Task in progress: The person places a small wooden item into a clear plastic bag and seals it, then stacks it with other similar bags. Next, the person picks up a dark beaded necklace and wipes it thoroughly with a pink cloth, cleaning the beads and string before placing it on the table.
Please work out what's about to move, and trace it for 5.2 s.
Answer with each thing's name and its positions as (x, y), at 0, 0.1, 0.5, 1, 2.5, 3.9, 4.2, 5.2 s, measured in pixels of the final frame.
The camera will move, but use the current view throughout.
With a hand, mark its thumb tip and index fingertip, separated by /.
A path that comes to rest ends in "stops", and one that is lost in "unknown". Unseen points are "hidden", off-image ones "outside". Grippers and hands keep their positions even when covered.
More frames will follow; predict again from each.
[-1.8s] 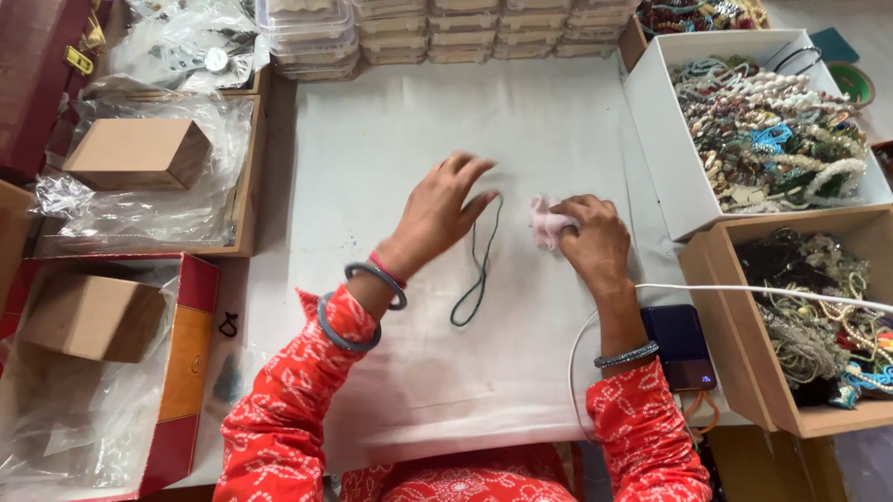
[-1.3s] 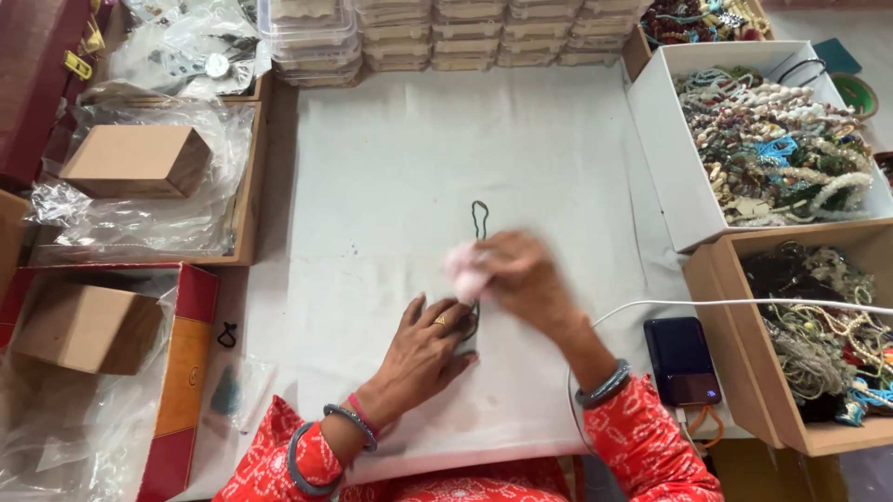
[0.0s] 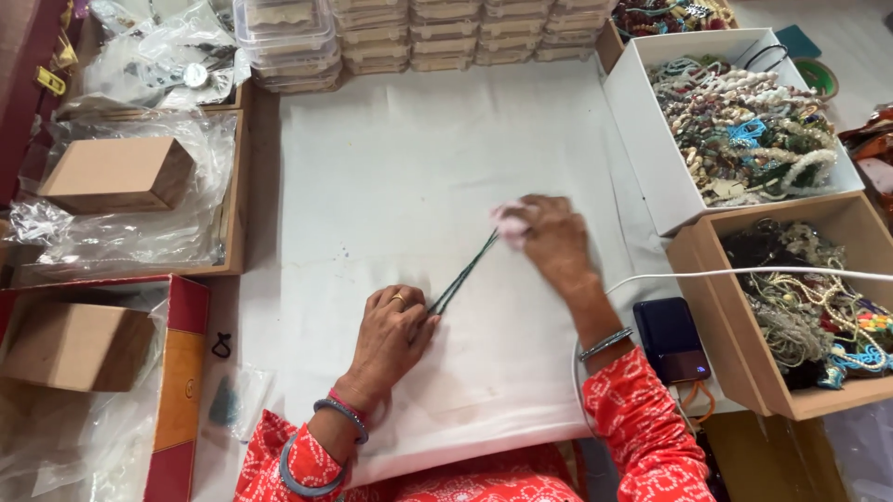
dark green beaded necklace: (463, 273) (465, 267) (501, 235) (459, 279) (453, 254) (473, 244) (474, 243) (484, 250)
pink cloth: (511, 223) (542, 211) (548, 207) (549, 207) (478, 229) (586, 214) (586, 214) (515, 208)
left hand: (434, 318)/(424, 322) (434, 321)/(421, 326) (511, 252)/(498, 237) (511, 207)/(502, 213) (432, 288)/(425, 265) (422, 284)/(416, 275) (421, 282)/(416, 267) (455, 320)/(455, 296)
right hand: (508, 238)/(508, 215) (547, 221)/(545, 203) (565, 218)/(553, 196) (564, 216)/(553, 196) (503, 237)/(483, 212) (493, 239)/(490, 233) (489, 248)/(488, 238) (518, 226)/(516, 198)

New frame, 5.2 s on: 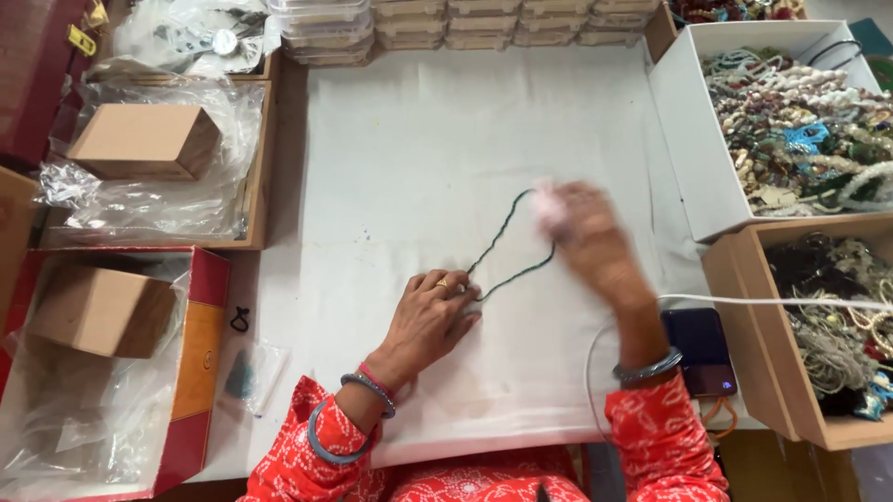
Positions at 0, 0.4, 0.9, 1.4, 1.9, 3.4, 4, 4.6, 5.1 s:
dark green beaded necklace: (511, 248) (524, 252) (522, 248) (522, 256) (504, 269) (522, 265) (484, 231) (492, 282) (508, 270)
pink cloth: (548, 208) (580, 195) (594, 220) (579, 213) (552, 239) (586, 214) (482, 287) (479, 217) (567, 195)
left hand: (474, 318)/(476, 293) (469, 313)/(476, 291) (463, 307)/(471, 289) (464, 306)/(472, 293) (460, 306)/(471, 293) (526, 194)/(533, 176) (491, 353)/(494, 339) (484, 353)/(490, 344) (481, 351)/(489, 344)
right hand: (549, 225)/(550, 196) (586, 219)/(581, 192) (587, 243)/(588, 216) (584, 230)/(589, 207) (553, 255)/(552, 230) (592, 227)/(587, 203) (504, 289)/(482, 277) (504, 226)/(486, 207) (576, 205)/(567, 184)

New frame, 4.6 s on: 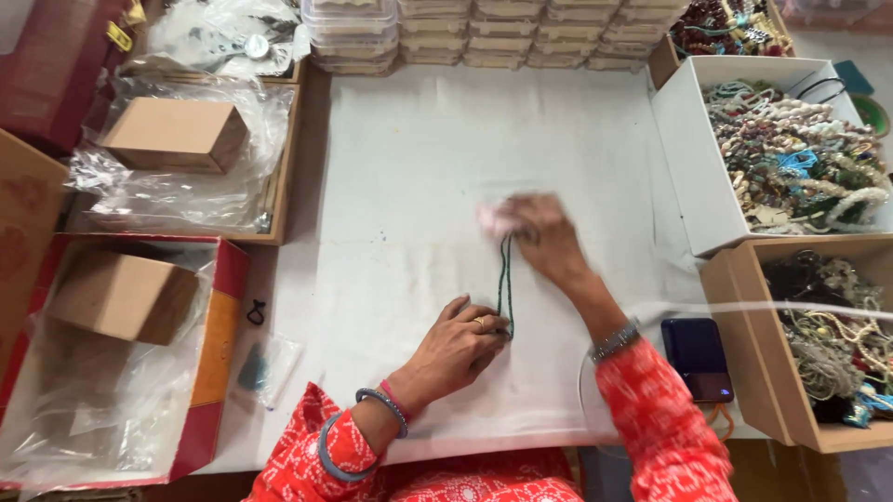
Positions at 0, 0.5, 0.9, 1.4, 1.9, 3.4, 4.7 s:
dark green beaded necklace: (505, 283) (521, 272) (517, 273) (495, 289) (497, 287) (559, 228) (515, 275)
pink cloth: (498, 219) (582, 201) (603, 223) (602, 221) (604, 220) (494, 278) (655, 241)
left hand: (498, 350)/(504, 342) (495, 348)/(503, 342) (521, 237)/(522, 230) (517, 213)/(525, 202) (512, 207)/(518, 198) (479, 307)/(481, 295) (472, 289)/(473, 270)
right hand: (518, 229)/(503, 211) (586, 212)/(579, 192) (612, 238)/(601, 216) (607, 238)/(599, 215) (607, 238)/(599, 214) (514, 281)/(493, 267) (526, 260)/(527, 256)

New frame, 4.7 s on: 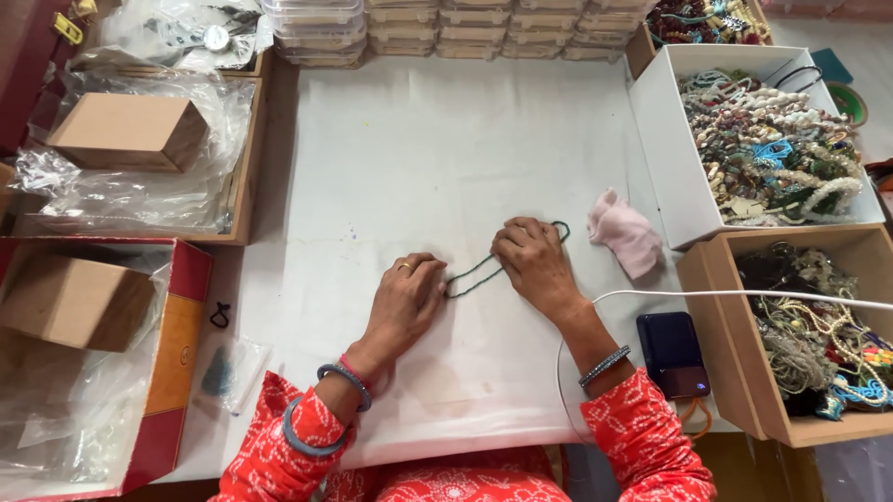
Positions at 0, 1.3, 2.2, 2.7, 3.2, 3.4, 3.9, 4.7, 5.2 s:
dark green beaded necklace: (484, 271) (478, 249) (480, 257) (462, 255) (475, 262) (475, 257) (458, 253) (472, 256) (456, 251)
left hand: (441, 286)/(441, 267) (432, 235)/(447, 238) (450, 250)/(460, 258) (457, 253)/(469, 248) (472, 270)/(478, 275) (451, 250)/(464, 253) (451, 251)/(462, 239) (462, 257)/(470, 260) (455, 253)/(460, 248)
right hand: (496, 255)/(497, 251) (507, 247)/(509, 238) (496, 255)/(496, 238) (480, 273)/(472, 264) (482, 265)/(483, 249) (492, 256)/(494, 240) (475, 277)/(472, 269) (492, 256)/(494, 235) (480, 272)/(476, 265)

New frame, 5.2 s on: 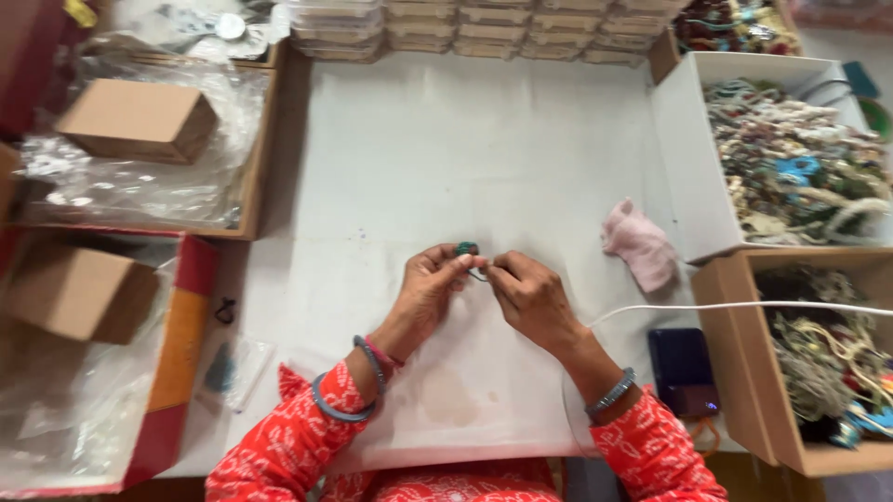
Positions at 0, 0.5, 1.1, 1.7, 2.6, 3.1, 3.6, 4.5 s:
dark green beaded necklace: (469, 255) (481, 260) (478, 266) (484, 269) (507, 255) (499, 253) (500, 250) (500, 257)
left hand: (468, 257)/(472, 251) (481, 272)/(485, 260) (488, 277)/(485, 268) (485, 278)/(486, 273) (499, 245)/(495, 241) (481, 254)/(485, 237) (480, 252)/(487, 232) (478, 238)/(463, 194)
right hand: (493, 278)/(489, 271) (496, 274)/(495, 267) (494, 277)/(486, 250) (495, 275)/(483, 255) (512, 258)/(513, 236) (510, 265)/(516, 244) (504, 266)/(513, 239) (586, 237)/(663, 212)

